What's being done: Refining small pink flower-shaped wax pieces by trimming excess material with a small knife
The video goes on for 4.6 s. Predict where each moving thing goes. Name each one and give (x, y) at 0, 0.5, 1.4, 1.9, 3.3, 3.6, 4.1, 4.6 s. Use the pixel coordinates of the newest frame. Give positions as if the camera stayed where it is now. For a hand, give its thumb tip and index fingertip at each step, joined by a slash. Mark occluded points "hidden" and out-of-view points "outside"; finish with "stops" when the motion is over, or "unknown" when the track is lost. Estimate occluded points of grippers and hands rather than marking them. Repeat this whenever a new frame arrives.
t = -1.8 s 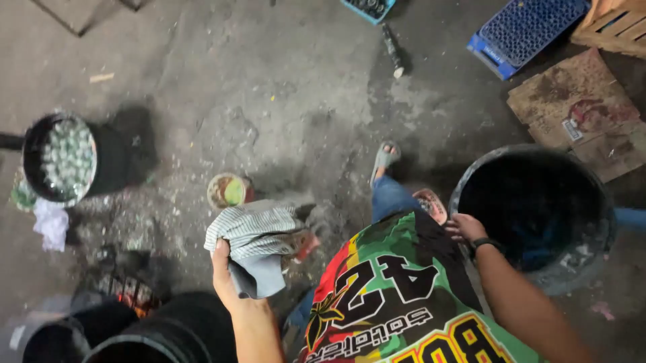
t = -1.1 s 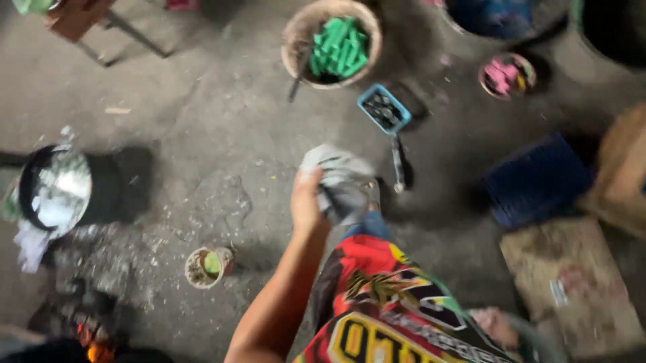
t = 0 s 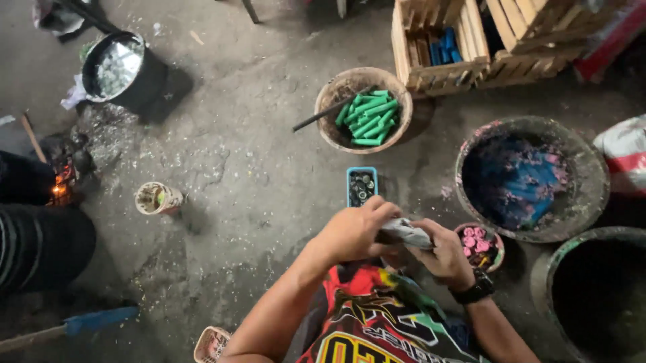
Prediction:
striped grey-white shirt cloth: (404, 233) (402, 223) (400, 236) (416, 258) (422, 211) (419, 215) stops
left hand: (389, 250)/(397, 218) (377, 230)/(380, 209) (351, 228)/(360, 208) (359, 286)/(363, 274) (411, 178)/(408, 170) (417, 256)/(418, 247) (411, 268)/(415, 260) (407, 251)/(408, 245)
right hand: (402, 251)/(405, 226) (417, 247)/(425, 224) (453, 281)/(445, 255) (483, 314)/(467, 298) (442, 187)/(445, 177) (444, 229)/(444, 227) (450, 233)/(452, 229) (444, 236)/(446, 234)

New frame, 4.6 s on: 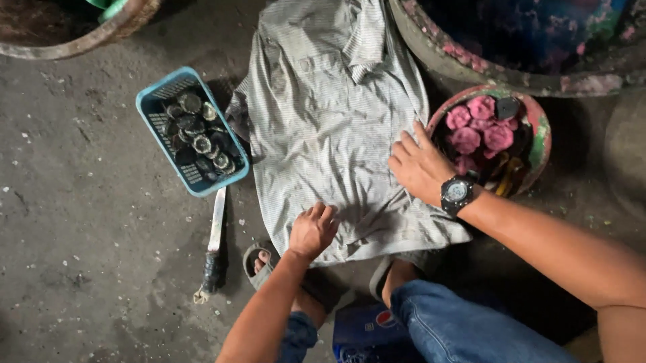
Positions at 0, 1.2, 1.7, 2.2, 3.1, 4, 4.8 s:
striped grey-white shirt cloth: (338, 136) (329, 149) (329, 146) (333, 153) (329, 148) stops
knife with black wrapped handle: (214, 248) (214, 248) (214, 248) (214, 248) (214, 248) (217, 247) (103, 324)
yellow-handled pliers: (508, 173) (508, 173) (508, 173) (508, 173) (510, 183) (540, 219) (488, 234)
left hand: (337, 222)/(333, 212) (332, 237)/(334, 228) (341, 260)/(339, 252) (344, 269)/(337, 261) (306, 214)/(304, 214) (232, 260)/(208, 263) (138, 362)/(126, 334)
right hand: (397, 167)/(399, 160) (433, 199)/(434, 195) (452, 238)/(457, 236) (460, 221)/(460, 212) (507, 189)/(517, 181) (541, 238)/(551, 229) (494, 243)/(498, 237)

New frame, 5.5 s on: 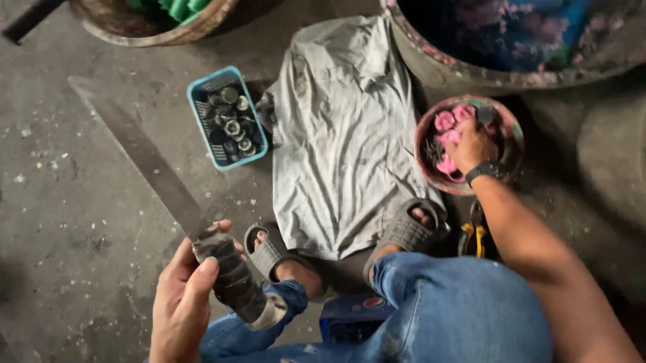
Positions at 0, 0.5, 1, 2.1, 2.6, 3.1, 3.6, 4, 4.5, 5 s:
knife with black wrapped handle: (187, 217) (204, 252) (319, 220) (381, 215) (384, 199) (384, 204) (382, 206) (373, 212) (361, 219) (351, 224)
pink wax flower in black cap mold: (466, 133) (475, 116) (355, 189) (390, 175) (386, 180) (384, 185) (387, 195) (377, 199) (371, 186) (372, 187)
left hand: (210, 256)/(224, 227) (245, 296)/(256, 245) (330, 212)/(319, 194) (382, 240)/(372, 221) (376, 225)/(372, 216) (371, 224)/(370, 219) (374, 224)/(371, 222) (366, 224)/(358, 225) (363, 223)/(348, 227) (355, 225)/(344, 231)
right hand: (447, 142)/(464, 126) (466, 126)/(463, 115) (358, 176)/(353, 167) (428, 141)/(381, 151) (428, 144)/(378, 162) (429, 148)/(376, 164) (405, 156)/(381, 185) (397, 163)/(375, 191) (380, 165)/(371, 179) (376, 177)/(374, 173)

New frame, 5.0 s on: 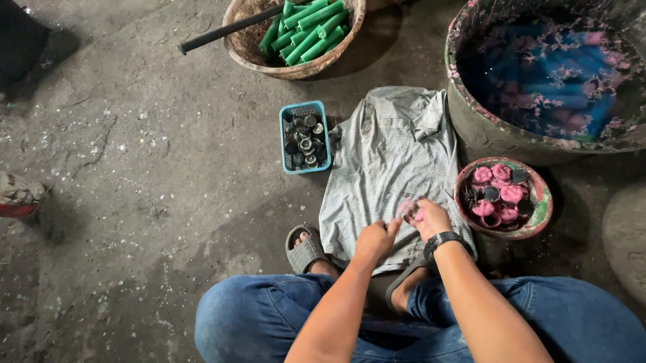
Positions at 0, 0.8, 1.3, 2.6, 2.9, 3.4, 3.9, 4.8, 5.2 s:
knife with black wrapped handle: (400, 217) (412, 216) (406, 210) (422, 192) (414, 199) (426, 192) (412, 198) (417, 200) (416, 206)
pink wax flower in black cap mold: (412, 211) (420, 210) (417, 209) (437, 184) (435, 180) (432, 180) (432, 180) (423, 192) (423, 195)
left hand: (402, 218)/(387, 232) (412, 221)/(395, 230) (407, 214)/(392, 223) (421, 206)/(408, 205) (415, 203)/(406, 212) (418, 205)/(408, 221) (407, 196)/(408, 214) (411, 212)/(398, 217) (411, 217)/(396, 220)
right hand: (417, 202)/(416, 200) (430, 187)/(418, 197) (421, 204)/(431, 190) (446, 177)/(433, 174) (447, 168)/(430, 162) (453, 162)/(423, 162) (470, 162)/(424, 163) (447, 170)/(422, 181) (449, 178)/(424, 189)

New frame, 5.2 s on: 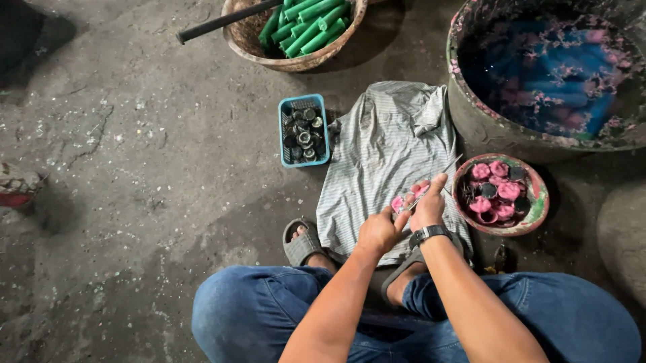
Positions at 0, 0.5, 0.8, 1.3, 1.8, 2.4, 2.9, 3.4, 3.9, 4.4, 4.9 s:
knife with black wrapped handle: (414, 202) (410, 201) (415, 175) (416, 169) (415, 178) (419, 183) (416, 182) (412, 189) (402, 202) (401, 195) (421, 191)
pink wax flower in black cap mold: (421, 192) (420, 190) (414, 177) (417, 176) (415, 184) (416, 191) (414, 186) (411, 191) (409, 195) (416, 186) (423, 178)
left hand: (409, 213)/(394, 216) (411, 207)/(397, 216) (407, 187)/(408, 209) (405, 188)/(407, 212) (410, 196)/(407, 215) (414, 198)/(410, 221) (408, 196)/(406, 214) (411, 202)/(404, 218) (402, 204)/(391, 219) (399, 192)/(394, 207) (412, 199)/(403, 213)
right hand: (448, 175)/(422, 185) (436, 171)/(421, 183) (420, 162)/(415, 163) (417, 166)/(410, 165) (420, 171)/(412, 177) (429, 174)/(420, 175) (422, 168)/(412, 174) (420, 170)/(411, 181) (413, 178)/(409, 185) (422, 168)/(416, 173) (449, 164)/(416, 164)

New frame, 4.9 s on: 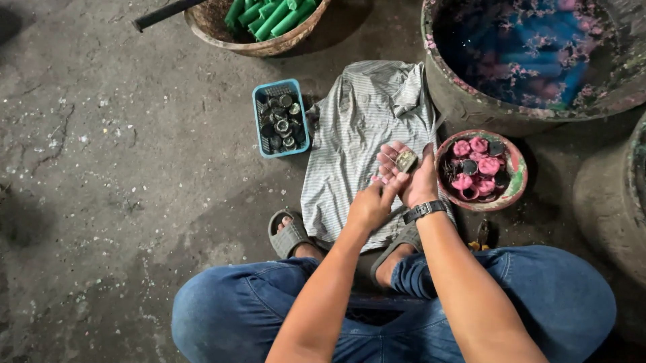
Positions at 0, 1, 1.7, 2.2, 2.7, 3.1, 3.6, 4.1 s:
knife with black wrapped handle: (404, 172) (379, 164) (373, 181) (371, 181) (361, 202) (366, 211) (396, 218) (341, 220)
pink wax flower in black cap mold: (405, 159) (402, 162) (400, 161) (402, 170) (398, 207) hidden hidden hidden
left hand: (395, 181)/(387, 196) (376, 174)/(377, 195) (378, 187)/(368, 200) (373, 186)/(365, 200) (356, 209)/(352, 229) (358, 215)/(356, 235) (381, 217)/(373, 230) (339, 224)/(334, 241)
right hand: (430, 143)/(397, 145) (404, 157)/(404, 159) (401, 160)/(408, 160) (404, 164)/(412, 167) (398, 200)/(401, 201) (327, 136)/(333, 129) (490, 106)/(494, 103) (485, 184)/(487, 184)

